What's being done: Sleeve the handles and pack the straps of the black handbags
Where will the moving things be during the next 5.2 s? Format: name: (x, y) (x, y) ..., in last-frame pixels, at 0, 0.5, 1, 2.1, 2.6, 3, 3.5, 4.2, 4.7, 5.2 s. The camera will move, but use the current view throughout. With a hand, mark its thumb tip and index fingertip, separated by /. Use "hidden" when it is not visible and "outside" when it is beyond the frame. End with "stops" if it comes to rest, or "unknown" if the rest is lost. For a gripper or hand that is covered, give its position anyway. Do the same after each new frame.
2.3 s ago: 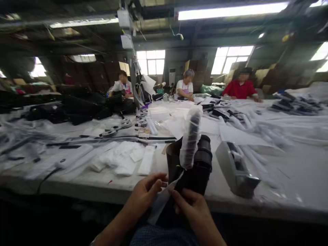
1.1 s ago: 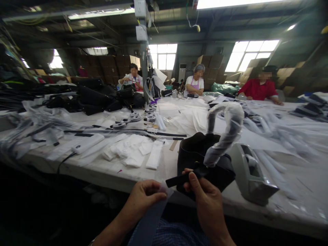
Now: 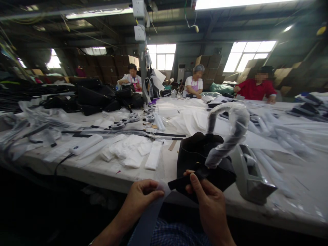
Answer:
translucent protective sleeve: (151, 213) (157, 212) (189, 199) (188, 194) (193, 177) (190, 192) (193, 177) stops
left hand: (164, 192)/(162, 190) (172, 189)/(172, 191) (199, 180)/(199, 182) (192, 177)/(192, 177) (192, 184)/(196, 182) (185, 210)/(192, 202) (196, 181)/(192, 181) (198, 179)/(194, 178) (199, 180)/(193, 180) (198, 181)/(192, 181)
right hand: (190, 176)/(186, 172) (182, 178)/(178, 177) (213, 188)/(202, 185) (195, 173)/(195, 186) (195, 173)/(193, 186) (198, 172)/(199, 193) (197, 174)/(195, 187) (252, 172)/(247, 169) (275, 171)/(263, 174) (276, 192)/(267, 191)

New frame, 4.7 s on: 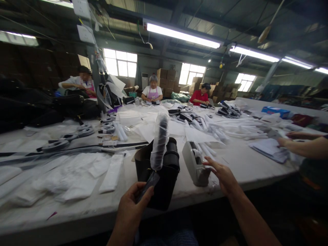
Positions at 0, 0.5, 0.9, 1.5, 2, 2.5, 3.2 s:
translucent protective sleeve: (149, 185) (149, 185) (149, 186) (147, 190) (150, 193) (151, 195) (149, 196)
left hand: (154, 186)/(151, 188) (153, 187)/(151, 189) (153, 188)/(150, 186) (152, 192)/(151, 190) (148, 189)/(146, 206) (151, 193)/(152, 209) (147, 194)/(150, 208)
right hand: (207, 158)/(202, 162) (208, 174)/(206, 175) (184, 189)/(182, 195) (153, 183)/(154, 196) (155, 192)/(153, 195) (153, 191)/(150, 195) (153, 191)/(145, 200)

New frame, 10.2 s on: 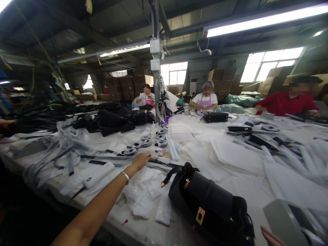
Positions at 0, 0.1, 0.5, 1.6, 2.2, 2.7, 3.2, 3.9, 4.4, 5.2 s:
black handbag with gold clasp: (209, 204) (209, 204) (209, 204) (209, 204) (209, 204) (209, 204) (209, 204) (209, 204) (209, 204) (243, 237)
long black strap in a sleeve: (146, 159) (146, 158) (145, 151) (153, 176) (149, 176) (162, 192) (180, 199) (215, 216) (205, 213) (203, 214)
left hand: (152, 160)/(152, 156) (151, 158)/(150, 154) (154, 145)/(155, 146) (159, 182)/(162, 176) (151, 179)/(152, 174) (181, 195)/(185, 191) (208, 190)/(202, 198) (238, 199)/(229, 213) (247, 207)/(236, 206) (254, 214)/(247, 211)

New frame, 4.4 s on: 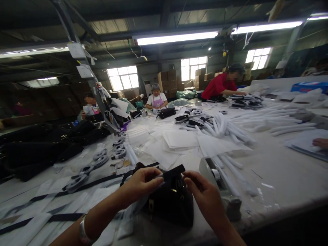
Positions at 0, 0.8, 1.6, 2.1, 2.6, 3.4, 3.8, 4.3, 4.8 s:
long black strap in a sleeve: (138, 203) (140, 204) (140, 204) (141, 206) (149, 206) (151, 205) (144, 211) (140, 221) (142, 226)
left hand: (165, 179)/(164, 182) (175, 180)/(174, 180) (178, 182)/(178, 179) (180, 185)/(181, 183) (180, 186)/(183, 185) (178, 184)/(179, 182) (175, 186)/(182, 183) (182, 199)/(183, 191) (184, 200)/(185, 193)
right hand: (184, 180)/(182, 174) (180, 192)/(181, 185) (180, 191)/(182, 184) (178, 190)/(181, 187) (177, 191)/(180, 186) (180, 191)/(181, 183) (183, 192)/(181, 186) (186, 190)/(185, 192) (190, 194)/(189, 197)

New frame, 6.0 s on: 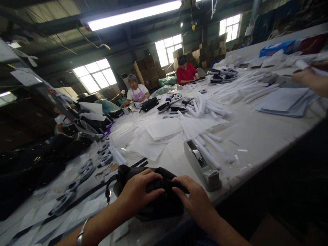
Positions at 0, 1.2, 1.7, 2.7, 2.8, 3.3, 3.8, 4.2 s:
long black strap in a sleeve: (123, 227) (129, 217) (130, 217) (133, 222) (134, 222) (133, 223) (134, 225) (130, 226)
left hand: (162, 190)/(163, 181) (164, 183)/(158, 180) (162, 187)/(158, 183) (162, 187)/(161, 183) (161, 187)/(160, 184) (161, 190)/(161, 185) (159, 190)/(160, 186) (159, 193)/(160, 186)
right hand: (176, 186)/(173, 181) (171, 185)/(168, 182) (169, 188)/(170, 187) (169, 189)/(170, 188) (168, 189)/(170, 189) (169, 190)/(171, 190) (167, 192)/(168, 191) (167, 191)/(168, 191)

